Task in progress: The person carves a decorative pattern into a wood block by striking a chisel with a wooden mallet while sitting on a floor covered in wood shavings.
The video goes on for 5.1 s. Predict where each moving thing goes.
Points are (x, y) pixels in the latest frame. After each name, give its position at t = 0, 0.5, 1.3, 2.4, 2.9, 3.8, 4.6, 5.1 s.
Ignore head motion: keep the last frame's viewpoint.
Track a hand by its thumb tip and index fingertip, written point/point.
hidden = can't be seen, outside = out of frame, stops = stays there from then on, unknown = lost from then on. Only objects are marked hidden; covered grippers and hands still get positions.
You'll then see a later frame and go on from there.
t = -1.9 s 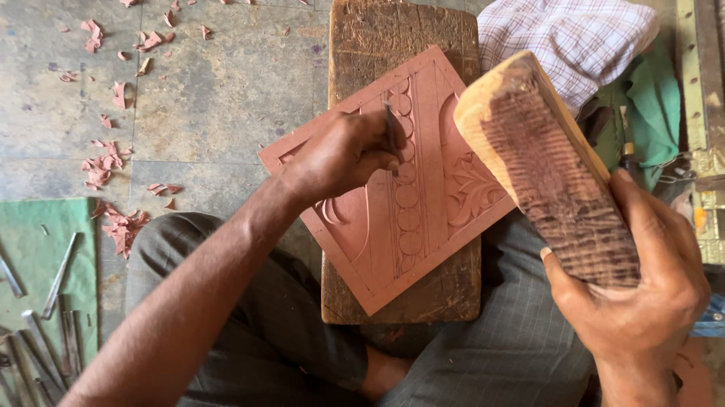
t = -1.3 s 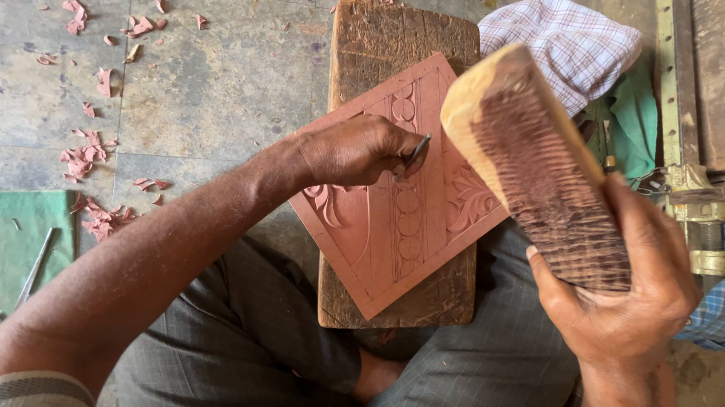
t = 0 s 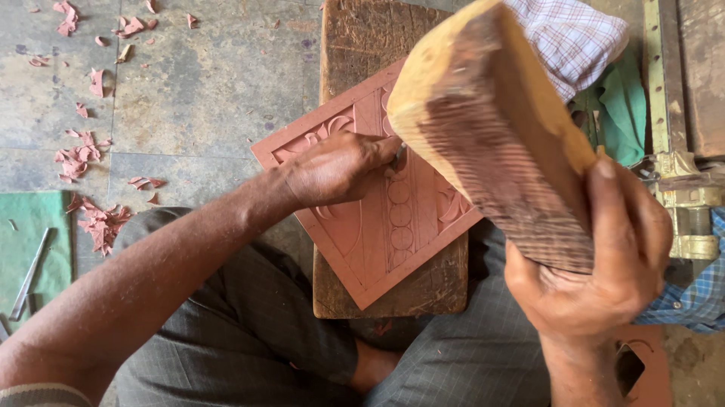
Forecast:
wooden mallet: (501, 138) (482, 153) (444, 165) (496, 141) (434, 97) (447, 84) (458, 103) (494, 125)
thin steel chisel: (399, 156) hidden hidden (346, 138) hidden hidden hidden (350, 102)
left hand: (379, 169)/(388, 163) (365, 176)/(395, 156) (362, 180)/(377, 164) (362, 147)/(354, 142) (348, 148)/(343, 133) (371, 136)/(367, 114) (370, 130)/(366, 109) (365, 122)/(361, 111)
right hand: (528, 218)/(592, 181) (508, 211)/(571, 181) (480, 205)/(516, 170) (515, 207)/(584, 167) (502, 142)/(521, 93) (494, 141)/(544, 83) (495, 163)/(536, 106) (524, 187)/(587, 126)

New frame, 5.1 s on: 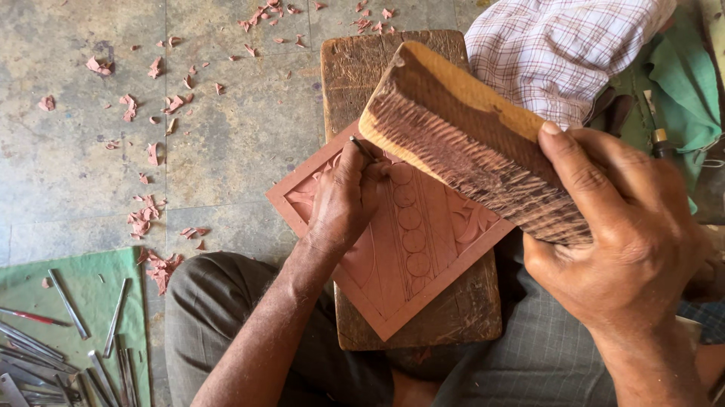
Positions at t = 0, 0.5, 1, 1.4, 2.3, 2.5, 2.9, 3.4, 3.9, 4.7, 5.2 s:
wooden mallet: (476, 147) (438, 112) (430, 133) (426, 123) (426, 138) (408, 144) (422, 141) (427, 146) (473, 135) (418, 108) (433, 93)
thin steel chisel: (364, 150) hidden hidden hidden hidden hidden hidden hidden (319, 170) (343, 158) (358, 151)
left hand: (380, 164)/(374, 156) (386, 169)/(383, 153) (385, 170)/(391, 151) (380, 172)/(390, 153) (373, 179)/(385, 159) (376, 187)/(384, 171) (375, 183)/(386, 157) (377, 182)/(388, 159) (345, 171)/(339, 166) (382, 169)/(376, 158) (372, 162)/(365, 162)
right hand: (526, 197)/(554, 132) (501, 168)/(527, 110) (488, 185)/(500, 131) (486, 179)/(522, 128) (494, 186)/(518, 141) (470, 180)/(483, 145) (484, 191)/(512, 145) (488, 189)/(514, 148) (516, 195)/(560, 143) (473, 155)/(510, 107) (490, 148)/(541, 100)

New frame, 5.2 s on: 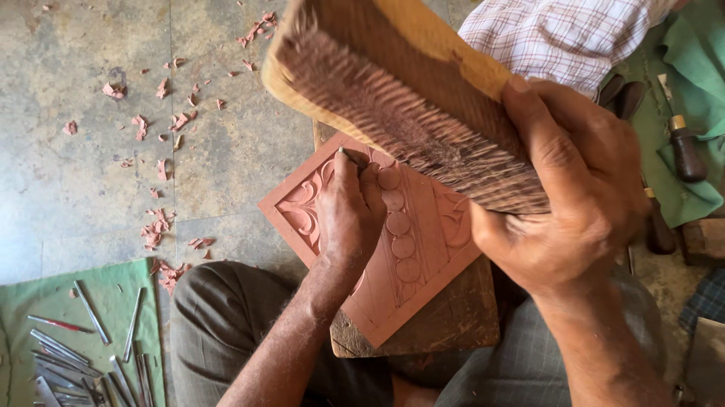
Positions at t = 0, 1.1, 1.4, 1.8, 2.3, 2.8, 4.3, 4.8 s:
wooden mallet: (408, 99) (394, 86) (390, 105) (398, 113) (442, 96) (406, 104) (409, 90) (408, 106)
thin steel chisel: (356, 158) (350, 149) (347, 149) (342, 147) (336, 146) hidden hidden hidden
left hand: (370, 168)/(363, 169) (368, 162)/(361, 159) (369, 158)/(366, 152) (371, 158)/(372, 157) (356, 152)/(351, 147) (361, 154)/(358, 145) (370, 154)/(366, 145) (374, 163)/(377, 151)
right hand: (473, 150)/(508, 100) (469, 142)/(496, 85) (454, 146)/(453, 92) (467, 156)/(454, 105) (494, 141)/(524, 93) (475, 151)/(502, 98) (476, 132)/(514, 81) (469, 144)/(489, 101)

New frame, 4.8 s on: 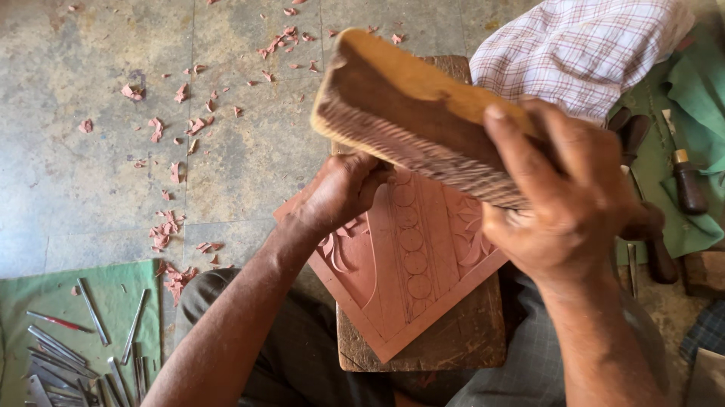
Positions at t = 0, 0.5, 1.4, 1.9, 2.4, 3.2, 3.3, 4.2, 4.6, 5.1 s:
wooden mallet: (428, 122) (430, 137) (411, 153) (450, 130) (437, 131) (399, 81) (388, 79) (411, 90) (398, 85) (400, 91)
thin steel chisel: hidden hidden hidden (333, 172) (344, 167) (361, 159) (361, 155) (353, 141) hidden hidden
left hand: (390, 176)/(393, 165) (385, 185)/(395, 172) (377, 189)/(381, 179) (357, 172)/(352, 172) (369, 168)/(365, 161) (372, 164)/(368, 158) (369, 163)/(368, 157) (369, 150)/(364, 148) (374, 147)/(370, 142) (380, 144)/(375, 141)
right hand: (483, 160)/(504, 119) (485, 169)/(500, 134) (464, 179)/(472, 147) (496, 166)/(527, 124) (497, 161)/(511, 118) (469, 126)/(504, 71) (456, 118)/(467, 70) (468, 116)/(477, 68) (453, 108)/(455, 59) (462, 119)/(459, 70)

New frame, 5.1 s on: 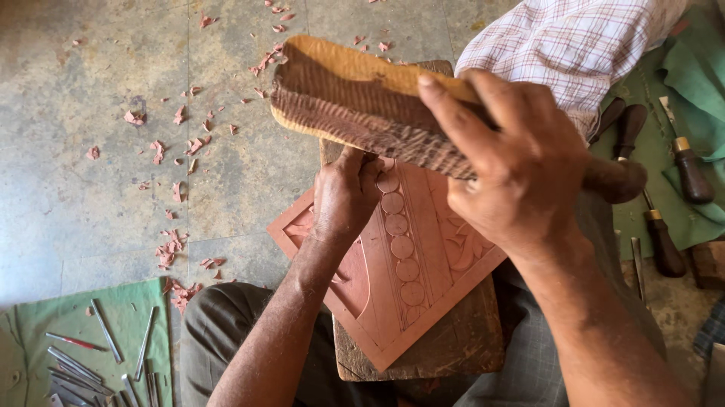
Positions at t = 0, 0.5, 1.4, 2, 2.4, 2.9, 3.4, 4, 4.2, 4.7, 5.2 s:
wooden mallet: (385, 107) (393, 116) (409, 105) (399, 115) (390, 121) (385, 108) (397, 111) (402, 141) (406, 137) (401, 144) (404, 136)
left hand: (375, 157)/(370, 154) (374, 160)/(373, 156) (367, 155)/(363, 145) (370, 161)/(372, 151) (374, 163)/(376, 158) (374, 164)/(375, 156) (369, 165)/(373, 162) (364, 170)/(365, 167) (369, 171)/(367, 164) (361, 178)/(362, 173) (358, 166)/(360, 160)
right hand: (448, 130)/(438, 86) (457, 153)/(456, 97) (472, 145)/(493, 90) (460, 144)/(456, 98) (450, 146)/(451, 103) (451, 143)/(462, 104) (457, 138)/(478, 98) (459, 156)/(435, 124) (465, 156)/(460, 120) (463, 162)/(457, 130) (462, 156)/(459, 122)

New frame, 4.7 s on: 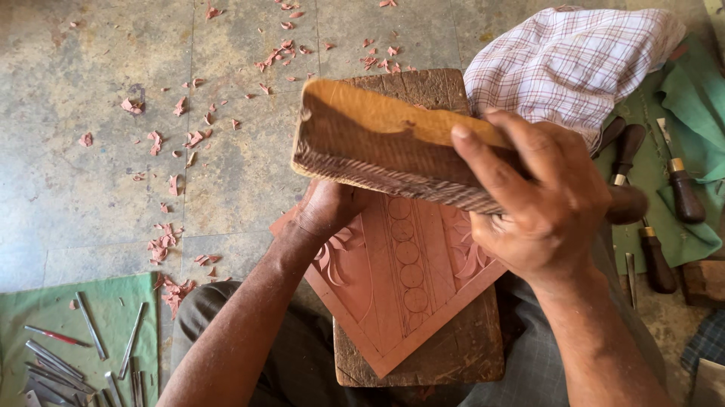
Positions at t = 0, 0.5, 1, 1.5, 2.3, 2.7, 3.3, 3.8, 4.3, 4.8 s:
wooden mallet: (408, 147) (411, 139) (414, 138) (409, 124) (379, 80) (390, 97) (391, 94) (384, 76) (416, 85) (412, 96)
thin steel chisel: hidden hidden hidden hidden (349, 146) (349, 144) hidden hidden (361, 135) (364, 128)
left hand: (362, 179)/(363, 174) (360, 167)/(363, 161) (354, 165)/(352, 161) (360, 161)/(353, 160) (366, 153)/(358, 155) (361, 149)/(356, 142) (365, 149)/(360, 136) (371, 144)/(365, 144) (376, 144)/(369, 140) (374, 142)/(371, 130)
right hand: (468, 168)/(467, 136) (468, 161)/(469, 128) (469, 184)/(474, 127) (472, 172)/(478, 112) (451, 135)/(469, 81) (452, 123)/(450, 74) (448, 130)/(452, 73) (449, 120)/(489, 67) (471, 126)/(487, 73) (462, 135)/(466, 81)

